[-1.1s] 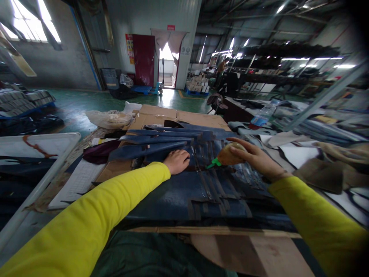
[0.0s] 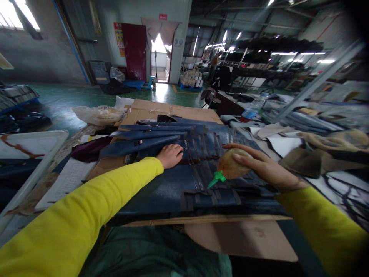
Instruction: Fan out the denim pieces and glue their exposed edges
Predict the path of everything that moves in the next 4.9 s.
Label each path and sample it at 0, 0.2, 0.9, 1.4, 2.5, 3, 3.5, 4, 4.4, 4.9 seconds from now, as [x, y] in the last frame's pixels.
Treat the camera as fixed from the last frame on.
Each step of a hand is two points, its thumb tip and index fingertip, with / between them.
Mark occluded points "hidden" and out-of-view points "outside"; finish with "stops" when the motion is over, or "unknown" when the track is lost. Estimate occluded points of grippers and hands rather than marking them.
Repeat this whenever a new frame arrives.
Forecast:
amber glue squeeze bottle with green nozzle: [232, 164] [235, 165] [238, 168] [230, 161] [224, 153] [217, 145] [214, 145] [214, 136] [215, 140] [227, 132]
right hand: [233, 154]/[224, 147] [238, 158]/[228, 149] [242, 162]/[233, 151] [233, 157]/[228, 146] [226, 154]/[226, 141] [217, 145]/[219, 136] [215, 146]/[217, 136] [213, 139]/[217, 130] [216, 141]/[219, 133] [227, 131]/[231, 123]

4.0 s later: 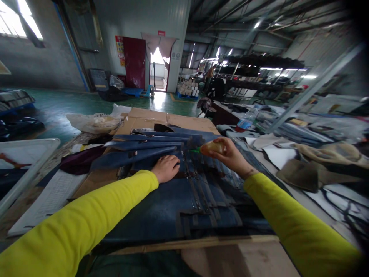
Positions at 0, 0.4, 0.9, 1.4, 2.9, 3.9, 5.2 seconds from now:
amber glue squeeze bottle with green nozzle: [210, 148] [212, 153] [224, 145] [222, 148] [224, 157] [228, 163] [244, 184]
right hand: [211, 152]/[214, 142] [213, 154]/[215, 145] [224, 143]/[228, 135] [222, 145]/[224, 138] [223, 149]/[222, 145] [228, 154]/[225, 151] [245, 174]/[233, 166]

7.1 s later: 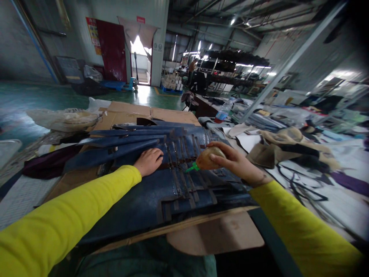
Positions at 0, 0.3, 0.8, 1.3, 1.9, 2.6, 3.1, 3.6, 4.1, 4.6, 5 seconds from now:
amber glue squeeze bottle with green nozzle: [209, 158] [211, 160] [207, 152] [204, 149] [202, 147] [196, 138] [197, 133] [198, 137] [204, 130] [197, 133] [204, 132]
right hand: [211, 156]/[207, 147] [213, 157]/[209, 147] [208, 152]/[207, 139] [205, 149]/[204, 138] [202, 146]/[202, 137] [197, 140]/[198, 131] [197, 134]/[200, 125] [198, 136]/[200, 130] [205, 127]/[206, 121] [197, 134]/[200, 124] [204, 132]/[208, 122]

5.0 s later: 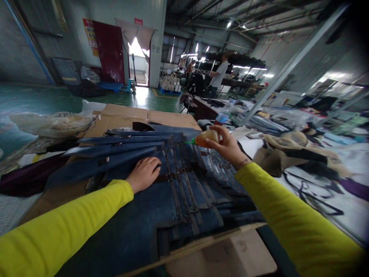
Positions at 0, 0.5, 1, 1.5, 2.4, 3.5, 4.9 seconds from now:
amber glue squeeze bottle with green nozzle: [206, 138] [206, 141] [205, 138] [209, 150] [211, 153] [212, 156] [237, 180]
right hand: [206, 140]/[210, 128] [205, 140]/[207, 131] [205, 137]/[207, 128] [207, 142]/[206, 137] [209, 145]/[207, 140] [212, 149]/[209, 142] [238, 172]/[227, 160]

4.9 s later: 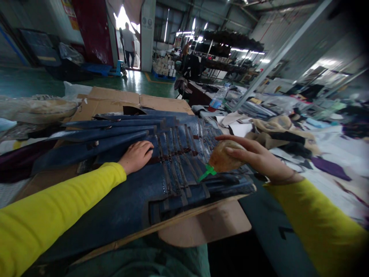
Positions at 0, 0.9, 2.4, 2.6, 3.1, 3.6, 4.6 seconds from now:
amber glue squeeze bottle with green nozzle: [224, 157] [218, 153] [204, 139] [202, 138] [197, 133] [195, 123] [210, 120]
right hand: [226, 149]/[217, 139] [221, 149]/[214, 138] [205, 139]/[204, 129] [204, 137]/[203, 127] [197, 133]/[198, 124] [195, 123]/[197, 114] [213, 116]/[215, 110]

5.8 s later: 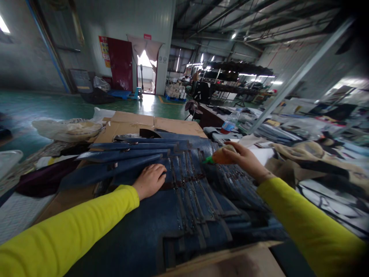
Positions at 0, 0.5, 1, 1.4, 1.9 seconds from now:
amber glue squeeze bottle with green nozzle: [223, 155] [223, 159] [228, 162] [228, 166] [230, 170]
right hand: [224, 149]/[223, 143] [222, 153]/[222, 148] [226, 154]/[224, 151] [226, 158]/[224, 153] [227, 161]/[224, 156]

